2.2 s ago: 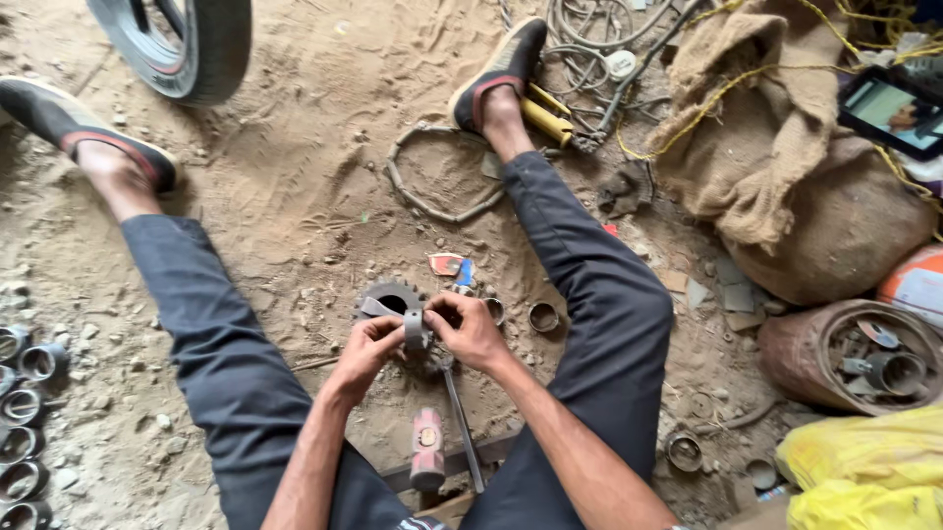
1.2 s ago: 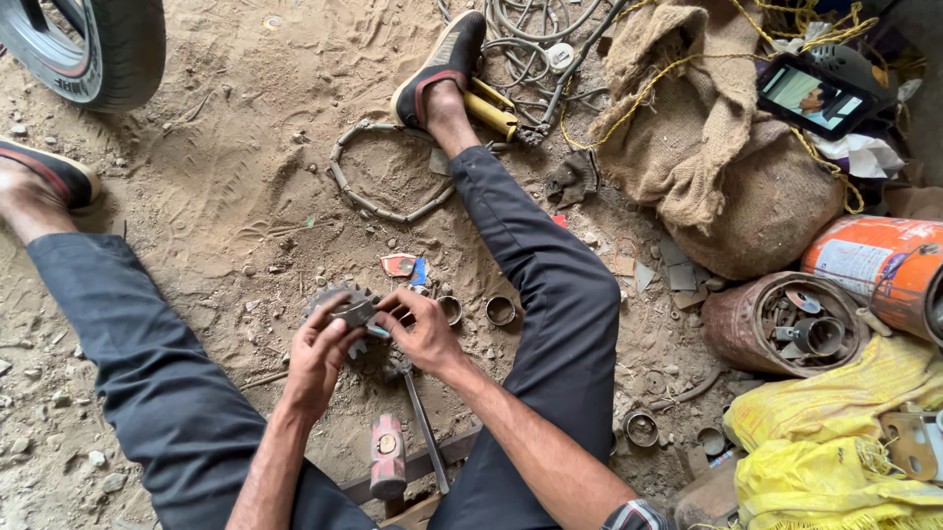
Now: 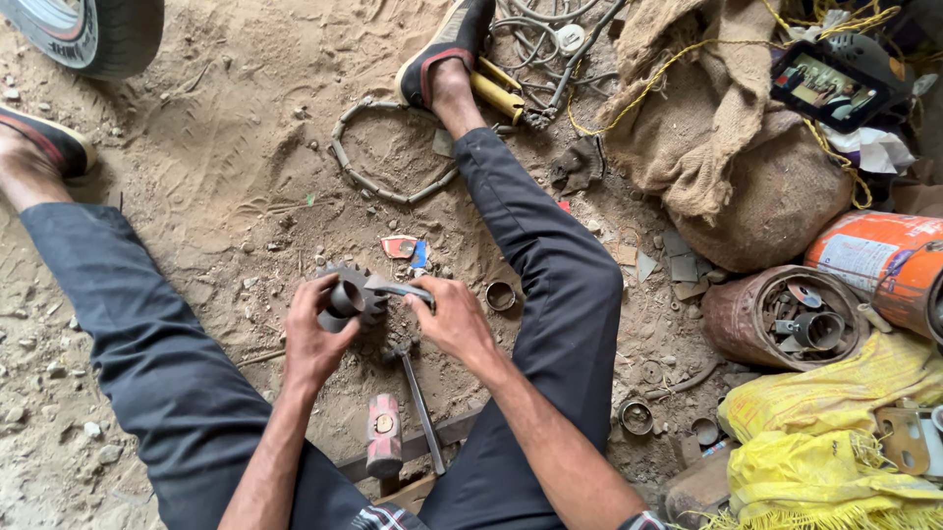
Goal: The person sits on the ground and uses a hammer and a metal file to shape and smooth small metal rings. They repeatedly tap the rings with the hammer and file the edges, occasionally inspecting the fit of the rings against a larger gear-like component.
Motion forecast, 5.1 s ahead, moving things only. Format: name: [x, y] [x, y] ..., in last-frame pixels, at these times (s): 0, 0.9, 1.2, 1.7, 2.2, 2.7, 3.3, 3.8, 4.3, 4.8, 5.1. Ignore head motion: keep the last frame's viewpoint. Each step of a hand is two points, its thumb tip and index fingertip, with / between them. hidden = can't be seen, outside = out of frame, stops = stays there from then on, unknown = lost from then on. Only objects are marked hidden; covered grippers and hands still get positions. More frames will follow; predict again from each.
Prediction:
flat metal file: [399, 290] [369, 312] [372, 312] [367, 308] [371, 300] [368, 298] [365, 305] [360, 301] [369, 300] [375, 299] [365, 310]
right hand: [412, 298]/[410, 293] [393, 327]/[397, 311] [391, 315]/[387, 302] [396, 320]/[376, 302] [402, 309]/[368, 290] [402, 304]/[369, 289] [406, 318]/[363, 297] [403, 318]/[360, 297] [390, 317]/[368, 299] [399, 317]/[389, 296] [395, 326]/[374, 303]

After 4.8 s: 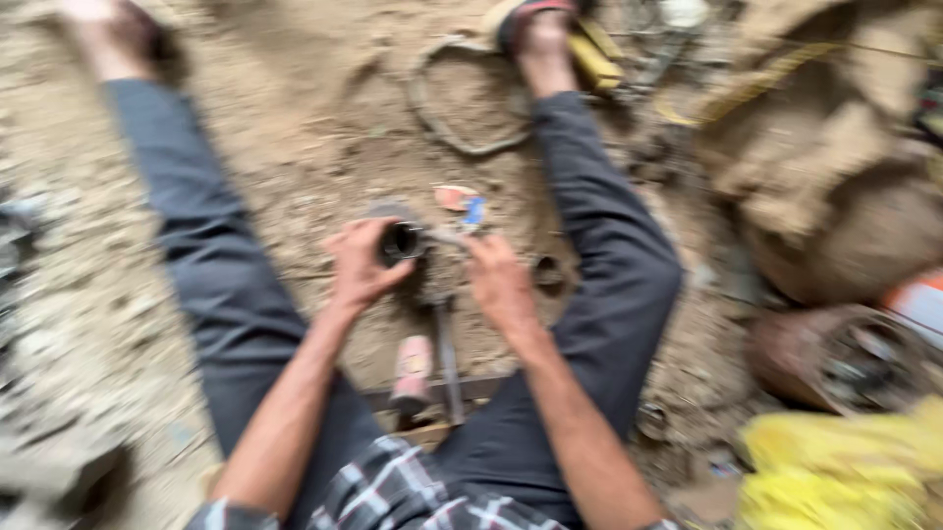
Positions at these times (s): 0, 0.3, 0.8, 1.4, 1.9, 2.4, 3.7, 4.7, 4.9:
flat metal file: [449, 237] [436, 246] [424, 244] [425, 246] [445, 236] [424, 245] [440, 253] [409, 268] [406, 266]
left hand: [410, 263]/[398, 220] [419, 268]/[396, 221] [418, 263]/[392, 223] [418, 265]/[392, 219] [413, 261]/[387, 217] [412, 261]/[387, 216] [421, 267]/[403, 230] [422, 261]/[405, 232] [431, 266]/[403, 233]
right hand: [469, 261]/[463, 237] [462, 268]/[447, 242] [453, 269]/[432, 238] [446, 271]/[433, 244] [458, 256]/[454, 228] [443, 268]/[432, 242] [451, 265]/[445, 241] [429, 292]/[414, 265] [438, 297]/[417, 266]

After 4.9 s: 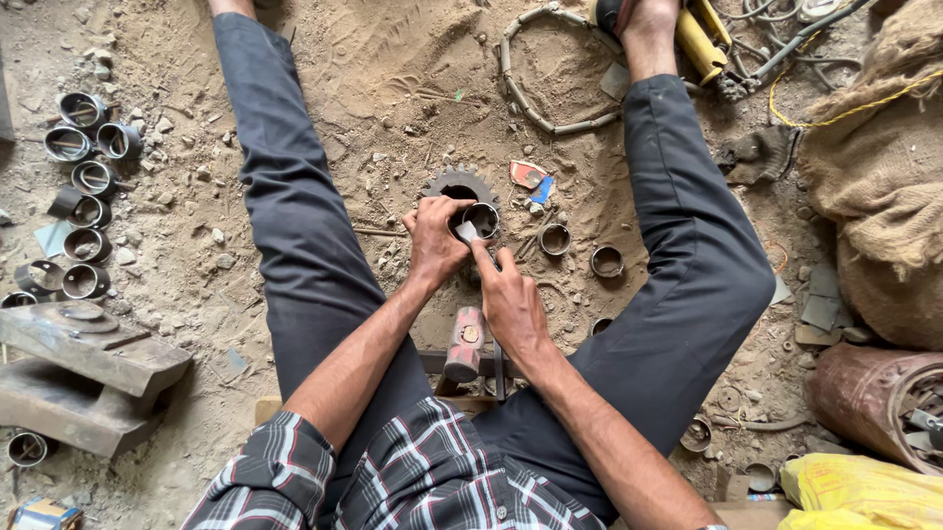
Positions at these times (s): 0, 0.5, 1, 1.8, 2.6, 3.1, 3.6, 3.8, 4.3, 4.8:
small metal ring: [480, 221] [477, 220] [480, 221] [469, 211] [483, 208] [486, 209] [486, 201] [480, 201] [477, 212] [456, 178]
flat metal file: [471, 237] [471, 236] [472, 237] [509, 224] [502, 226] [504, 230] [504, 220] [496, 215] [520, 211] [496, 223]
left hand: [495, 241]/[472, 205] [486, 236]/[471, 202] [483, 235]/[470, 204] [478, 229]/[459, 194] [486, 212]/[490, 187] [473, 215]/[487, 184] [475, 218]/[487, 182] [475, 220]/[483, 181] [475, 238]/[474, 186] [466, 206]/[448, 158]
right hand: [498, 273]/[482, 238] [502, 275]/[480, 238] [502, 274]/[479, 233] [518, 252]/[518, 220] [514, 252]/[513, 225] [513, 252]/[511, 224] [536, 254]/[513, 220] [529, 255]/[506, 216] [530, 242]/[526, 208] [500, 249]/[498, 217]

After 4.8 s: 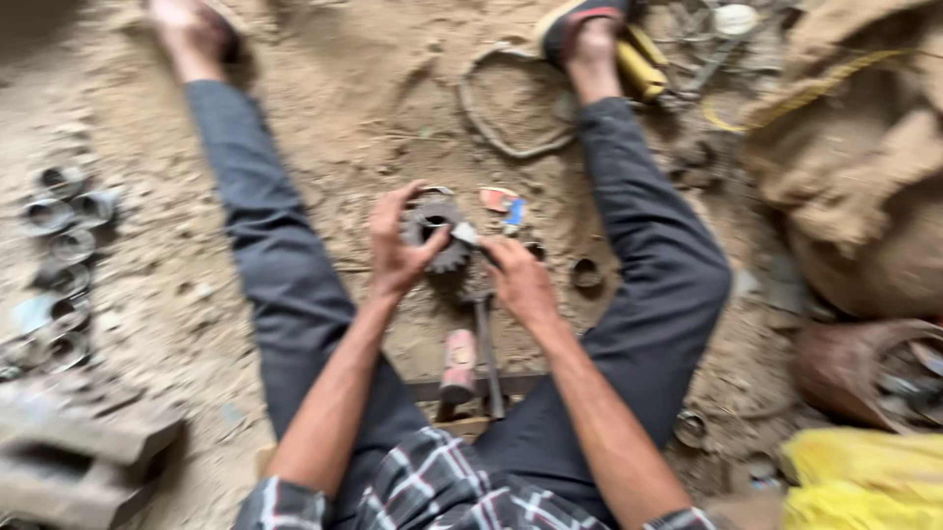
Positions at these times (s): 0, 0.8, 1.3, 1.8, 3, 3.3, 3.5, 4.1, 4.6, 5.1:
small metal ring: [432, 203] [427, 212] [429, 209] [434, 212] [457, 214] [442, 217] [445, 220] [431, 217] [437, 227] [443, 231]
flat metal file: [476, 241] [476, 247] [475, 244] [478, 242] [494, 234] [508, 216] [498, 218] [491, 227] [476, 247] [476, 233]
left hand: [445, 228]/[422, 185] [443, 230]/[418, 181] [444, 227]/[416, 182] [448, 229]/[420, 184] [459, 233]/[446, 192] [448, 226]/[453, 200] [427, 216]/[441, 198] [451, 238]/[429, 197] [454, 249]/[435, 209] [449, 255]/[438, 214]
right hand: [482, 266]/[477, 236] [485, 268]/[477, 236] [489, 268]/[483, 235] [489, 268]/[486, 234] [486, 241]/[482, 210] [504, 226]/[503, 199] [501, 234]/[500, 208] [493, 236]/[493, 208] [480, 258]/[472, 231] [486, 249]/[476, 225]

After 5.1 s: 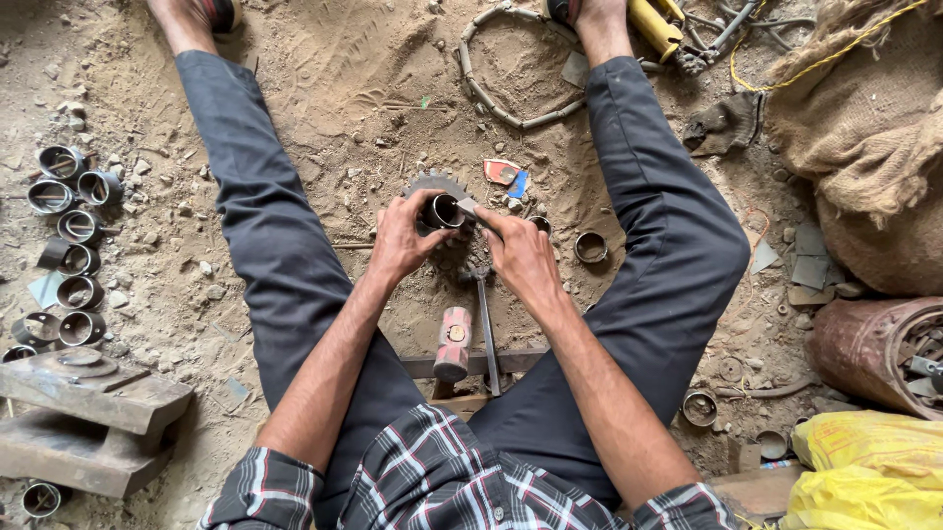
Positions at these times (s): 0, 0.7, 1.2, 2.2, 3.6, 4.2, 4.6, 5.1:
small metal ring: [445, 212] [449, 222] [438, 211] [450, 214] [445, 192] [461, 220] [468, 214] [465, 213]
flat metal file: [477, 213] [496, 210] [489, 226] [474, 228] [510, 209] [491, 225] [497, 221] [510, 222]
left hand: [451, 237]/[439, 195] [453, 249]/[446, 204] [452, 227]/[427, 196] [446, 222]/[446, 196] [455, 201]/[460, 186] [459, 201]/[469, 234] [462, 205]/[475, 215] [475, 215]/[475, 212]
right hand: [488, 229]/[478, 205] [500, 221]/[500, 198] [500, 233]/[491, 215] [482, 245]/[476, 222] [492, 228]/[492, 213] [469, 245]/[471, 241] [474, 238]/[479, 226] [478, 236]/[485, 218]

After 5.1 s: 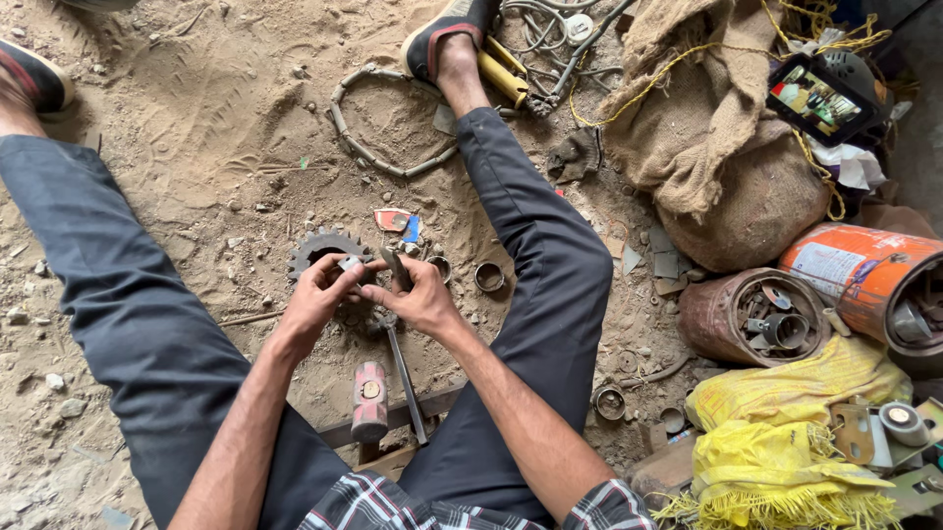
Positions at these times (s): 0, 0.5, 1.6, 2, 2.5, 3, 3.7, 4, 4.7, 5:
small metal ring: [352, 269] [369, 266] [362, 284] [358, 288] [360, 282] [363, 269] [342, 258] [338, 262] [325, 260] [317, 254]
flat metal file: [398, 271] [419, 254] [401, 263] [397, 264] [395, 263] [403, 253] [428, 249] [421, 261] [420, 280] [420, 280]
left hand: [363, 270]/[363, 265] [353, 270]/[355, 259] [355, 271]/[356, 263] [356, 273]/[358, 269] [357, 276]/[360, 267] [381, 298]/[363, 249] [359, 281]/[338, 240] [358, 283]/[332, 241] [343, 280]/[311, 243] [335, 271]/[306, 231]
right hand: [368, 290]/[373, 271] [387, 267]/[394, 261] [373, 275]/[377, 267] [371, 277]/[376, 270] [373, 273]/[373, 268] [387, 264]/[382, 267] [435, 270]/[441, 249] [428, 277]/[435, 249] [372, 435]/[375, 380] [390, 398]/[376, 378]

